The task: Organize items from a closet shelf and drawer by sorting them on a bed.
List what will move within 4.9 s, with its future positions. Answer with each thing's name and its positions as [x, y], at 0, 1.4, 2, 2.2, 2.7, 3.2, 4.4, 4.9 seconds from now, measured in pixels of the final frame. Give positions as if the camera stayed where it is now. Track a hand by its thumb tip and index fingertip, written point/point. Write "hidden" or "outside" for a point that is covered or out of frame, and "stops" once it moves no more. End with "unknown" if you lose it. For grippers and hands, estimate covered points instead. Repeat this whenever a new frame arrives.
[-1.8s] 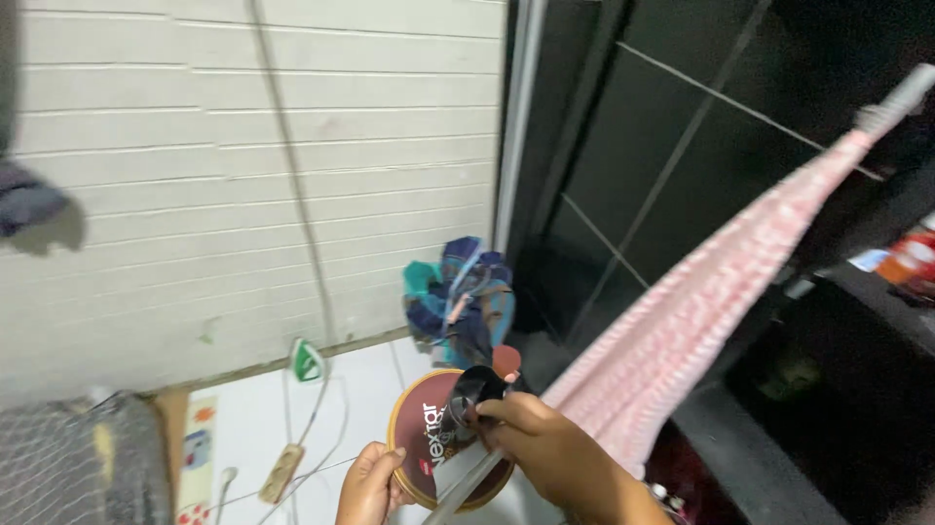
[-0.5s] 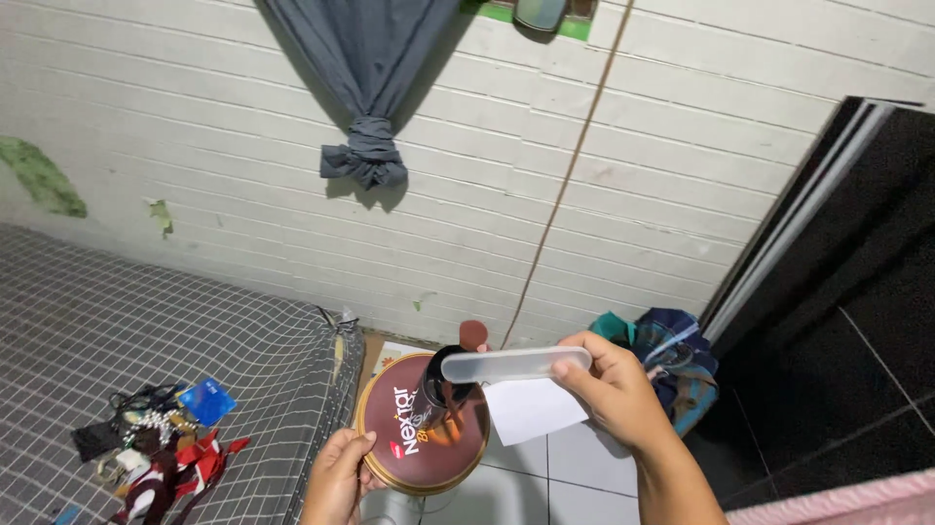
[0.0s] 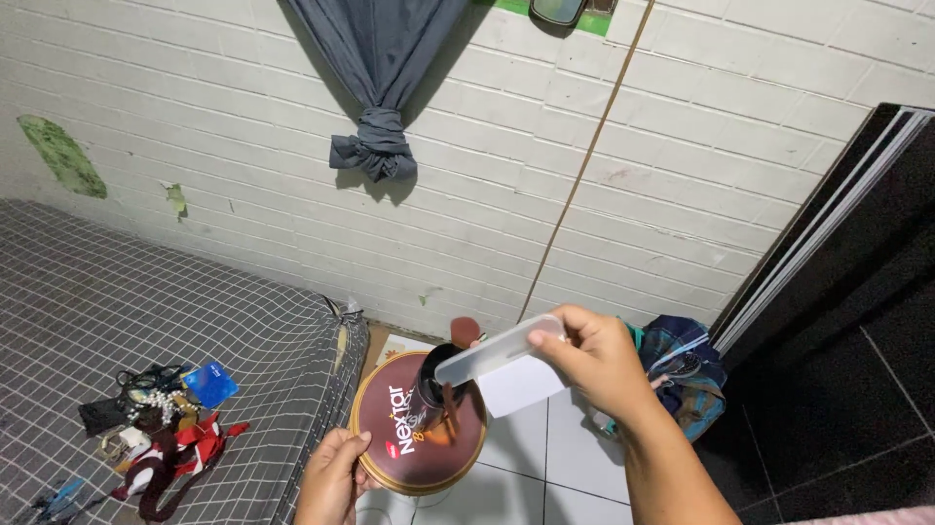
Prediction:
tan round plastic tub: [419, 430] [414, 438] [342, 499] [298, 520] outside outside [155, 514] [162, 520]
round brown Nextar lid: [419, 421] [414, 426] [345, 486] [301, 505] [200, 520] outside [153, 511] [161, 519]
black cup with makeup brushes: [443, 379] [424, 379] [348, 445] [316, 461] [225, 457] [191, 448] [235, 384] [232, 393]
long translucent plastic case: [500, 350] [416, 370] [356, 405] [321, 392] [225, 398] [194, 409] [235, 373] [235, 389]
folded white paper: [520, 385] [527, 389] [396, 513] [367, 496] [264, 516] [210, 524] [242, 411] [240, 417]
left hand: [363, 436]/[362, 447] [360, 446]/[365, 457] [297, 513]/outside outside outside outside outside outside
right hand: [535, 335]/[535, 340] [538, 355]/[536, 339] [332, 458]/[340, 411] [312, 436]/[317, 398] [206, 449]/[207, 398] [153, 465]/[187, 430] [218, 398]/[234, 361] [223, 405]/[232, 375]

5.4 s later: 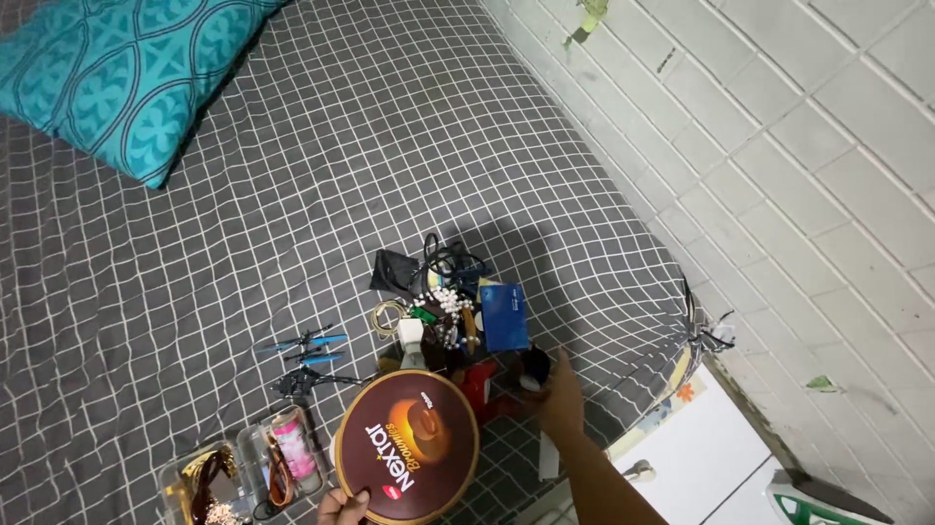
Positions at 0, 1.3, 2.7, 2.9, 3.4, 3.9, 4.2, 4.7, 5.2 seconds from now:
tan round plastic tub: [406, 448] outside outside outside outside outside outside outside outside
round brown Nextar lid: [406, 445] outside hidden hidden outside outside outside outside outside
folded white paper: [549, 456] [611, 359] stops
left hand: [367, 487]/[361, 482] outside outside outside outside outside outside outside outside
right hand: [519, 395]/[558, 345] outside unknown

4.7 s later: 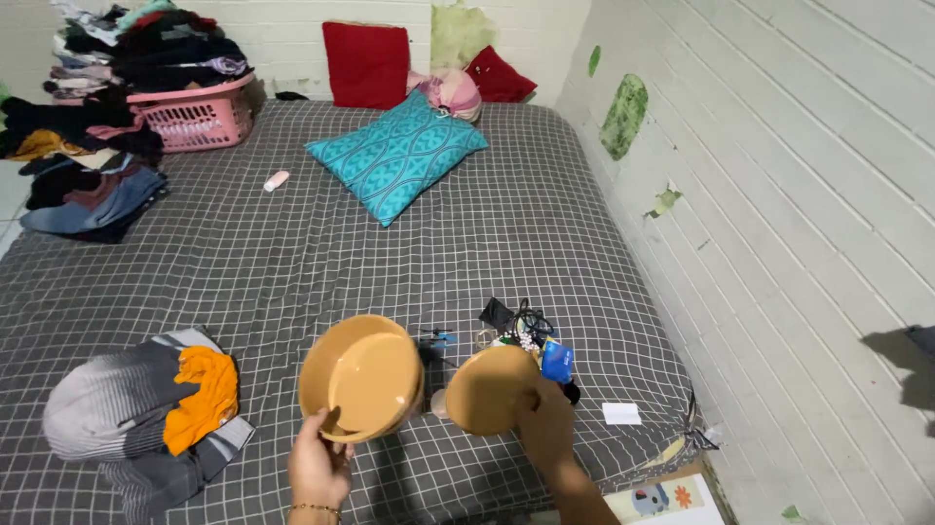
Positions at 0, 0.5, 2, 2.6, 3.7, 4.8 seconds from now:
tan round plastic tub: [361, 378] [366, 399] [460, 410] [453, 358] [446, 345] [424, 344]
round brown Nextar lid: [492, 389] [407, 438] hidden [449, 390] [446, 377] [428, 377]
left hand: [323, 410]/[334, 414] [322, 434]/[335, 434] [425, 415]/[421, 429] [427, 364]/[428, 376] [422, 349]/[425, 359] [400, 355]/[405, 364]
right hand: [519, 394]/[524, 390] [429, 435]/[434, 393] [506, 410]/[500, 409] [529, 361]/[531, 357] [492, 362]/[493, 358] [491, 367]/[493, 362]

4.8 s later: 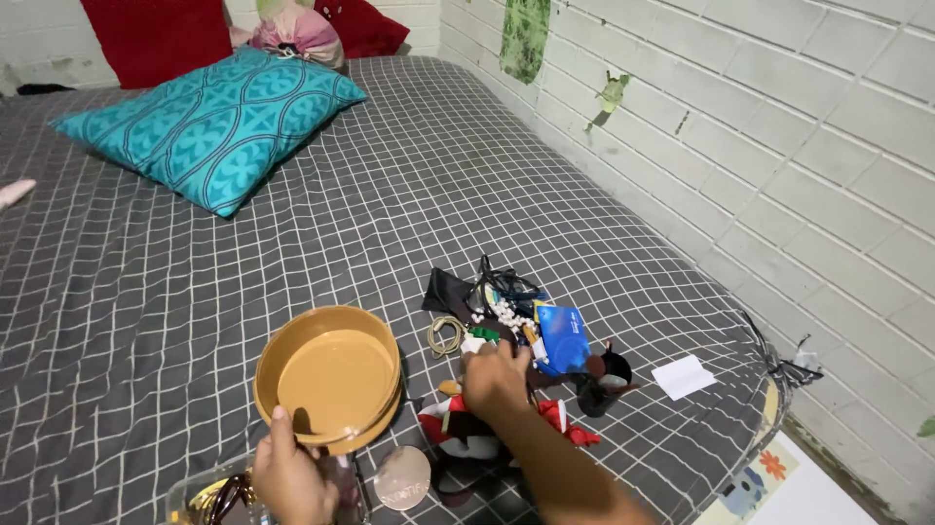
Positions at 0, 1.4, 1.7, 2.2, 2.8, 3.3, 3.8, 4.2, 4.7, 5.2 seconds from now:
tan round plastic tub: [327, 375] [303, 422] [292, 435] [341, 415] [360, 426] [384, 448] [410, 435] [469, 410] [464, 393] [436, 408]
round brown Nextar lid: [354, 437] [334, 485] [340, 487] [350, 490] [371, 502] [404, 497] [441, 491] [474, 487] [477, 468] [437, 465]
folded white paper: [682, 376] [682, 376] [682, 376] [682, 376] [682, 376] [682, 376] [682, 376] [676, 379] [679, 360] [444, 410]
folded white paper: hidden [499, 383] [499, 383] [483, 391] [528, 379] [456, 421] [420, 451] [484, 425] [483, 409] [480, 452]
white charger with coiled cable: [460, 341] [416, 314] [392, 368] [393, 346] stops
left hand: [279, 413]/[297, 427] [251, 469]/[276, 468] [253, 467]/[270, 454] [291, 461]/[309, 468] [310, 464]/[319, 484] [336, 473]/[340, 499] [351, 456]/[359, 481] [412, 424]/[419, 446] [408, 410]/[416, 429] [386, 432]/[393, 454]
right hand: [469, 375]/[469, 365] [416, 340]/[410, 304] [384, 366]/[382, 343] [483, 372]/[490, 337] [533, 381]/[528, 367] [476, 429]/[463, 394] [502, 408]/[504, 381] [662, 383]/[678, 370] [670, 374]/[668, 374] [481, 414]/[469, 400]

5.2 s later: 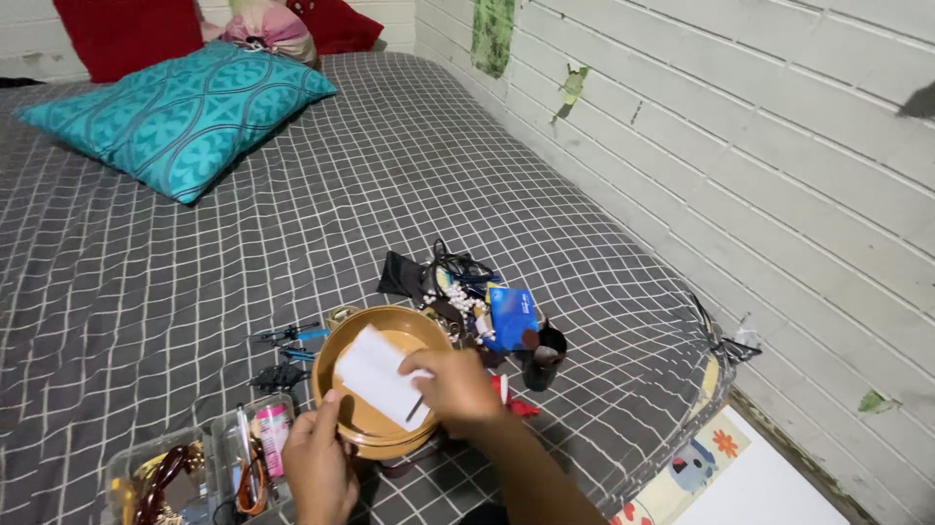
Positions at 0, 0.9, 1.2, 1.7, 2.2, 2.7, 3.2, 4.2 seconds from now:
tan round plastic tub: [380, 376] [284, 357] [278, 363] [304, 378] [303, 389] [294, 376] [342, 333] [471, 301]
round brown Nextar lid: [380, 431] [327, 428] [323, 435] [341, 449] [340, 456] [335, 447] [369, 414] hidden
folded white paper: [380, 373] [294, 380] [287, 388] [310, 405] [307, 417] [297, 404] [342, 358] [461, 356]
folded white paper: [415, 413] [299, 346] [293, 352] [320, 369] [319, 381] [310, 368] [357, 325] [535, 268]
dark brown belt with metal buckle: [394, 417] [394, 417] [395, 419] [461, 396] [445, 387] [451, 336] [472, 305] hidden
left hand: [329, 397]/[335, 419] [229, 392]/[244, 402] [221, 401]/[239, 410] [250, 411]/[263, 428] [245, 422]/[257, 440] [233, 410]/[247, 427] [288, 360]/[298, 374] [315, 307]/[325, 363]
right hand: [416, 377]/[405, 365] [423, 343]/[423, 334] [410, 434]/[412, 389] [468, 403]/[482, 384] [471, 353]/[477, 341] [495, 263]/[510, 242] [476, 265]/[485, 240] unknown

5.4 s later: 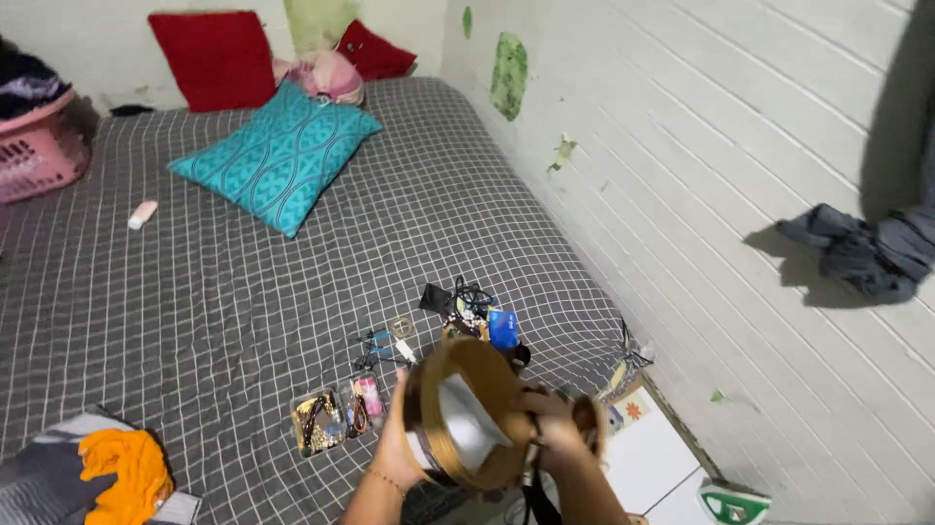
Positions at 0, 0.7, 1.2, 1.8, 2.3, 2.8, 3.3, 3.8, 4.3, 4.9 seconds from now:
tan round plastic tub: [467, 414] [448, 393] [456, 435] [438, 458] [423, 427] [412, 418] stops
folded white paper: [465, 426] [441, 404] [446, 440] [428, 465] [411, 428] [401, 419] [405, 426] stops
folded white paper: [481, 408] [462, 398] [467, 440] [449, 464] [431, 424] [421, 417] stops
dark brown belt with metal buckle: [536, 474] [478, 442] [458, 477] [447, 501] [437, 473] [416, 451] [431, 415] [478, 428] [459, 453] [433, 387]
left hand: [399, 373]/[447, 388] [357, 422]/[362, 413] [379, 448]/[381, 455] [372, 464]/[367, 456] [346, 449]/[345, 450] [370, 437]/[364, 427] [430, 442]/[423, 400] [448, 460]/[456, 425] [469, 476]/[471, 440] [387, 372]/[383, 376]
right hand: [523, 409]/[516, 402] [486, 382]/[493, 382] [482, 431]/[490, 438] [467, 457]/[477, 462] [442, 413]/[455, 413] [424, 417]/[436, 412] [445, 358]/[446, 356] [517, 398]/[529, 390] [447, 501]/[456, 417] [476, 427]/[481, 395]

